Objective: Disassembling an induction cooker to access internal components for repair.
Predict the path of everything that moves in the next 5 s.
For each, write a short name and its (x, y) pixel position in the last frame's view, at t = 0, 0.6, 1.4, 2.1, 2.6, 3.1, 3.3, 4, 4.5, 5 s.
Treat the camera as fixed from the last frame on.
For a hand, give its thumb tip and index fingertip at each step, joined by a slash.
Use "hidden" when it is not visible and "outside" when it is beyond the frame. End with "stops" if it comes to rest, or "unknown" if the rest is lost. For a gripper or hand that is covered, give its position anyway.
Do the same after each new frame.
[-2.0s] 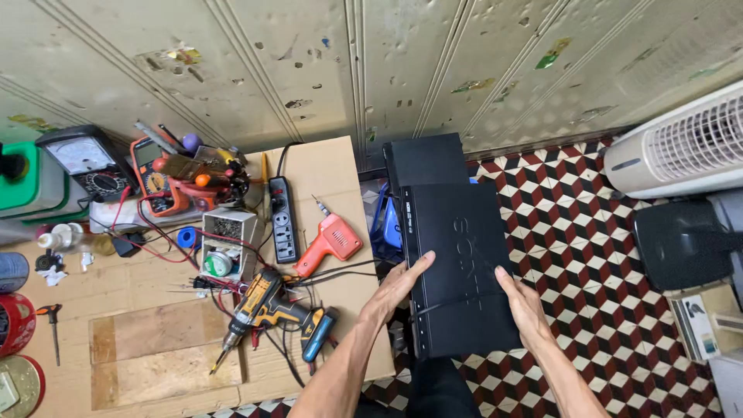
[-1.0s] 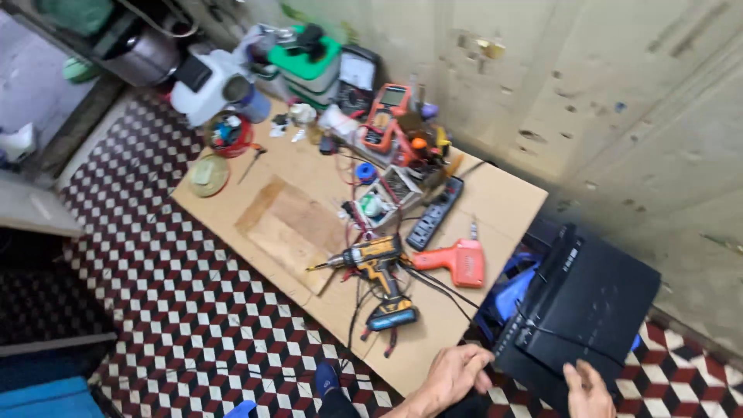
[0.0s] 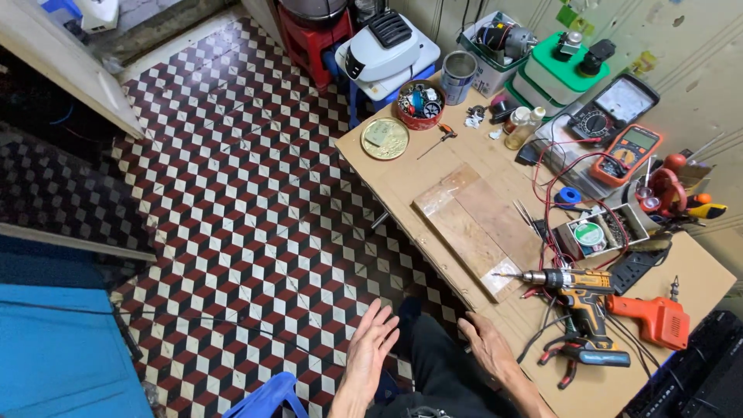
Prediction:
left hand: (379, 322)/(378, 301) (389, 203)/(395, 203) (343, 127)/(360, 145) (345, 140)/(353, 151) (307, 115)/(328, 137) (254, 62)/(272, 81) (253, 41)/(267, 56) (261, 18)/(271, 33) outside/(299, 5) outside/(302, 15)
right hand: (464, 322)/(471, 313) (436, 210)/(443, 205) (445, 240)/(459, 232) unknown

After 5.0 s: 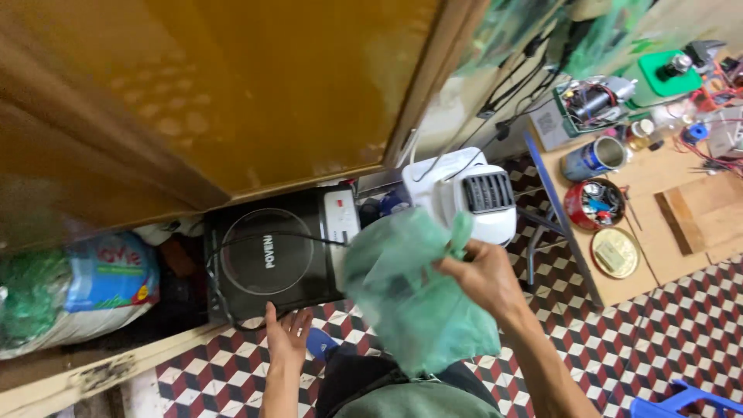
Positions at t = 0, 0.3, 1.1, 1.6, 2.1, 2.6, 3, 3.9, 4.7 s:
green plastic bag: (418, 290) (481, 234) (487, 207) (538, 197) stops
Povena induction cooker: (282, 253) (282, 253) (282, 253) (282, 253) (291, 275) (349, 290) (587, 394) outside outside
left hand: (265, 306)/(288, 307) (272, 309)/(279, 307) (272, 314)/(272, 318) (246, 312)/(244, 312) (247, 300)/(238, 308) (279, 320)/(264, 319) (479, 350)/(460, 334) (728, 324)/(707, 323) (719, 255)/(692, 252)
right hand: (437, 264)/(433, 256) (500, 209)/(501, 203) (500, 203)/(513, 191) (428, 257)/(439, 237) (365, 254)/(376, 250) (428, 304)/(422, 304) outside outside outside

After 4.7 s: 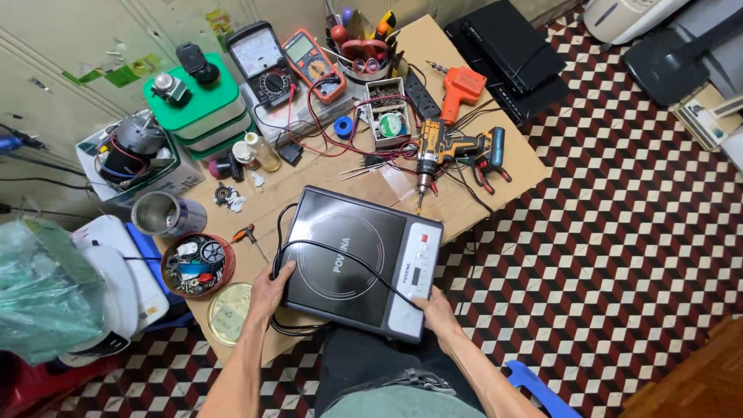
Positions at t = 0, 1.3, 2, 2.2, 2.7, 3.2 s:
Povena induction cooker: (360, 261) (374, 244) stops
left hand: (291, 265)/(289, 264) (266, 246)/(257, 232) (360, 204)/(352, 199) (238, 279)/(261, 240) (399, 183)/(393, 188) (332, 189)/(334, 179)
right hand: (416, 299)/(417, 288) (365, 289)/(352, 286) (300, 353)/(295, 335) (355, 261)/(340, 252) (612, 70)/(556, 90) (491, 89)/(486, 88)

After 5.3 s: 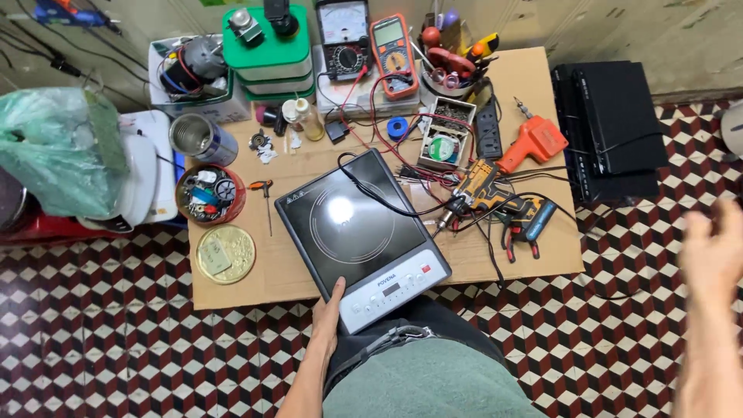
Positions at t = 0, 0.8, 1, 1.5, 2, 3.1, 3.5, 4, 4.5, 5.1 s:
Povena induction cooker: (361, 238) (359, 226) (359, 229) (358, 230) (353, 218) (373, 218) stops
left hand: (341, 282)/(343, 285) (336, 270)/(336, 273) (335, 271)/(335, 276) (333, 271)/(325, 275) (325, 253)/(307, 253) (323, 66)/(329, 78) (377, 121)/(380, 136) (446, 192)/(460, 205) (396, 150)/(415, 150) (395, 164)/(411, 163)
right hand: (694, 215)/(722, 198) (422, 223)/(438, 193) (445, 165)/(467, 129) (456, 203)/(462, 197) (497, 212)/(487, 220) outside outside (633, 183)/(592, 209) (463, 209)/(447, 209) (427, 234)/(431, 209)

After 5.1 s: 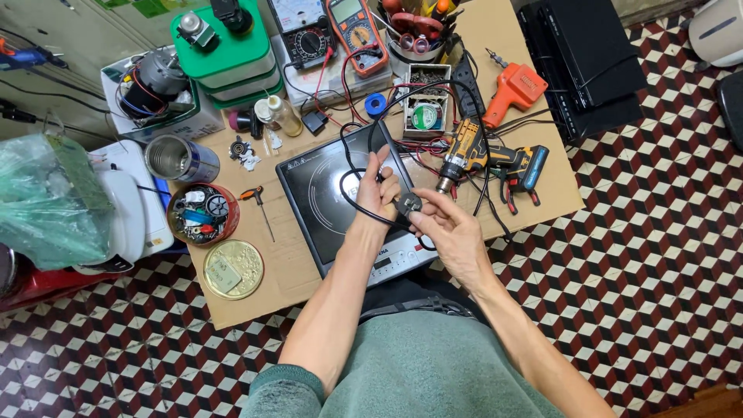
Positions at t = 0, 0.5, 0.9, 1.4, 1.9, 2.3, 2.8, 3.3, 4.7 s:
left hand: (370, 154)/(387, 148) (365, 148)/(382, 139) (378, 147)/(396, 137) (460, 126)/(455, 112) (474, 53)/(486, 19) (428, 215)/(427, 188) (345, 283)/(346, 283) (340, 276)/(340, 267) (339, 278)/(345, 270)
right hand: (415, 221)/(414, 194) (450, 203)/(441, 187) (461, 207)/(452, 190) (603, 229)/(602, 217) unknown

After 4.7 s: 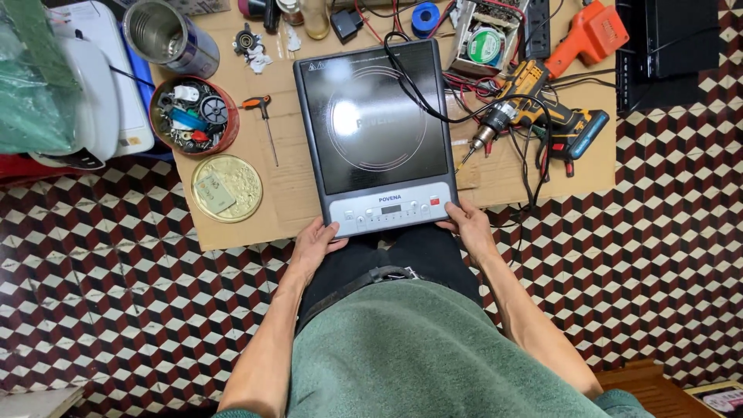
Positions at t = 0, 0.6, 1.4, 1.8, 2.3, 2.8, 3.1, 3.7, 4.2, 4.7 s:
Povena induction cooker: (376, 137) (376, 139) (376, 140) (377, 144) (377, 155) (358, 129) (381, 115) (360, 171) (368, 149) (374, 149)
left hand: (336, 223)/(342, 215) (335, 227)/(339, 214) (335, 227)/(339, 214) (332, 223)/(339, 219) (334, 188)/(333, 186) (315, 156)/(292, 122) (324, 186)/(318, 125) (327, 238)/(352, 207) (342, 217)/(365, 187) (376, 217)/(373, 191)
right hand: (451, 202)/(441, 199) (451, 211)/(444, 198) (450, 208)/(443, 198) (449, 206)/(442, 200) (432, 221)/(453, 192) (366, 239)/(369, 215) (406, 160)/(392, 157) (531, 123)/(509, 117) (518, 169)/(495, 162) (557, 119)/(569, 101)

